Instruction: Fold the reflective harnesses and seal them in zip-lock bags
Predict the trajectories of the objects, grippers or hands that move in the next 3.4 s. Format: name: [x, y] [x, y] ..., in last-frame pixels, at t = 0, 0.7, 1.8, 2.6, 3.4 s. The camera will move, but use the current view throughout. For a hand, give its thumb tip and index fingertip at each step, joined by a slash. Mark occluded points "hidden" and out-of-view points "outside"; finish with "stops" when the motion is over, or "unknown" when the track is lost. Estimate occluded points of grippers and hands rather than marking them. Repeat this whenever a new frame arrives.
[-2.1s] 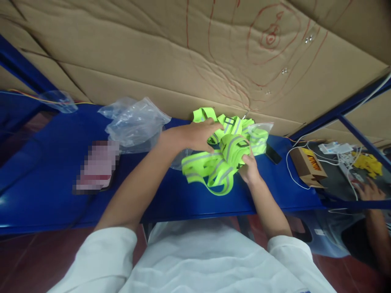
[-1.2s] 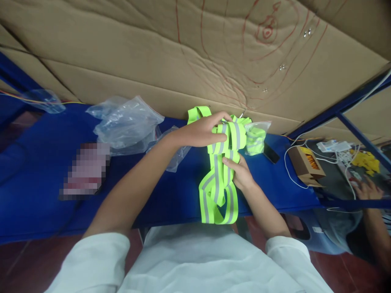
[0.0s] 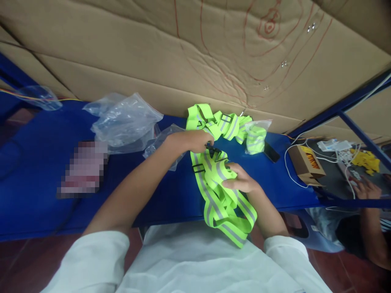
neon yellow reflective harness: [221, 187] [219, 146] [219, 172] [225, 179] [226, 185]
left hand: [202, 147]/[211, 148] [200, 96]/[204, 95] [214, 138]/[216, 139] [216, 136]/[219, 137] [220, 148]/[224, 143]
right hand: [222, 185]/[226, 180] [242, 148]/[249, 131] [235, 148]/[234, 139] [229, 148]/[227, 148] [230, 145]/[229, 150]

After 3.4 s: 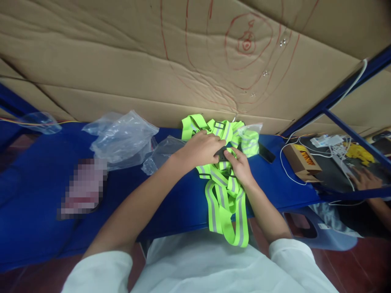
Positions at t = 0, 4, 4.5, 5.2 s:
neon yellow reflective harness: [225, 189] [177, 184] [184, 168] [202, 179]
right hand: [225, 151]/[225, 155] [340, 192]/[335, 186] [339, 174]/[335, 171] [237, 134]/[218, 115]

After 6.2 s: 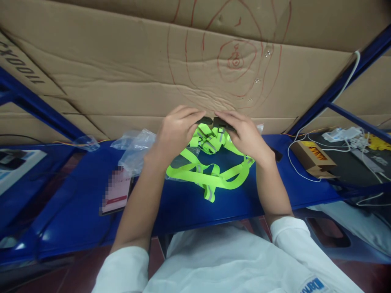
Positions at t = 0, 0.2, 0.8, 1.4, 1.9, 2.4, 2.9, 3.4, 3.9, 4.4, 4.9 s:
neon yellow reflective harness: [209, 168] [209, 168] [210, 169] [214, 159] [213, 154] [208, 148] [209, 151] [209, 151] [211, 152] [210, 157] [222, 159]
left hand: [199, 123]/[210, 115] [197, 121]/[207, 113] [206, 126]/[217, 120] [214, 134]/[214, 107] [223, 130]/[220, 119] [199, 102]/[201, 111] [218, 117]/[217, 112] [219, 129]/[214, 125] [223, 128]/[218, 114] [223, 133]/[218, 117] [233, 141]/[237, 136]
right hand: [229, 131]/[210, 115] [226, 131]/[208, 116] [226, 132]/[206, 117] [222, 119]/[220, 97] [225, 116]/[225, 91] [216, 126]/[212, 101] [218, 122]/[210, 114] [219, 123]/[217, 117] [219, 117]/[215, 117] [221, 129]/[212, 119] [230, 121]/[223, 101]

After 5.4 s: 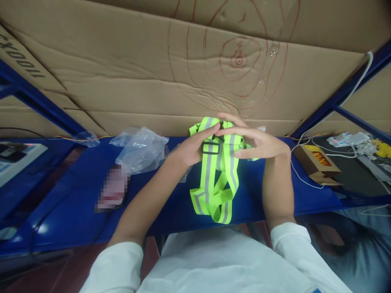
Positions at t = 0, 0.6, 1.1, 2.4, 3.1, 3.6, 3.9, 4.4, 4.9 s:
neon yellow reflective harness: [217, 167] [217, 157] [215, 150] [216, 138] [217, 142] [211, 137] [215, 135] [218, 139] [218, 141]
left hand: [223, 123]/[232, 132] [223, 130]/[228, 127] [227, 141]/[232, 136] [217, 140]/[219, 113] [200, 103]/[219, 107] [213, 127]/[203, 103] [217, 128]/[217, 112] [217, 123]/[223, 124] [212, 133]/[219, 120]
right hand: [231, 159]/[218, 138] [222, 124]/[221, 110] [226, 118]/[226, 103] [223, 128]/[219, 114] [221, 123]/[222, 108] [228, 126]/[221, 108] [216, 128]/[223, 107] [222, 121]/[227, 108] [233, 131]/[225, 114]

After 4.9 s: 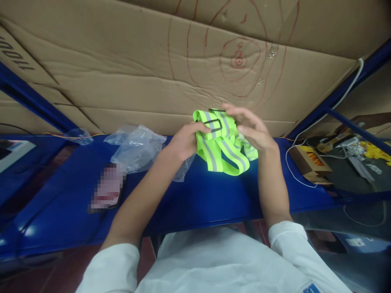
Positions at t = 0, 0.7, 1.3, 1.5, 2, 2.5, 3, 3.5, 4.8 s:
neon yellow reflective harness: [219, 140] [224, 123] [214, 129] [215, 125] [223, 134] [235, 111] [234, 115] [233, 127] [217, 126]
clear zip-lock bag: [183, 169] [183, 169] [183, 169] [183, 169] [183, 169] [180, 165] [191, 158] [205, 138] [186, 132]
left hand: [213, 132]/[220, 119] [227, 135]/[229, 127] [208, 130]/[210, 104] [216, 141]/[208, 102] [221, 154]/[222, 108] [200, 151]/[187, 140] [216, 152]/[205, 125] [230, 153]/[224, 111] [223, 140]/[221, 110]
right hand: [234, 130]/[226, 113] [226, 115]/[233, 100] [233, 144]/[221, 115] [234, 127]/[224, 98] [224, 153]/[216, 122] [228, 118]/[234, 102] [232, 116]/[231, 110] [230, 128]/[232, 121] [216, 123]/[216, 106]

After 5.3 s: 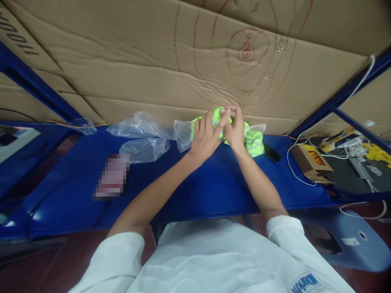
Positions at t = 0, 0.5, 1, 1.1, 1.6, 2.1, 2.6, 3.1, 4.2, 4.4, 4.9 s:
neon yellow reflective harness: [215, 122] [212, 125] [210, 132] [211, 133] [206, 157] [212, 157] [210, 155] stops
clear zip-lock bag: [186, 133] [183, 133] [187, 133] [191, 133] [204, 160] [212, 152] stops
left hand: [222, 137]/[224, 112] [220, 128]/[214, 99] [215, 126]/[215, 101] [218, 125]/[210, 95] [220, 136]/[223, 112] [209, 146]/[207, 142] [200, 145]/[200, 144] [201, 136]/[200, 135] [207, 139]/[206, 140] [208, 140]/[207, 140] [212, 140]/[211, 141]
right hand: [222, 110]/[223, 111] [214, 116]/[214, 112] [211, 121]/[203, 121] [212, 124]/[205, 120] [207, 142]/[219, 148] [222, 149]/[216, 143] [225, 147]/[224, 146] [227, 142]/[222, 138] [223, 144]/[221, 143] stops

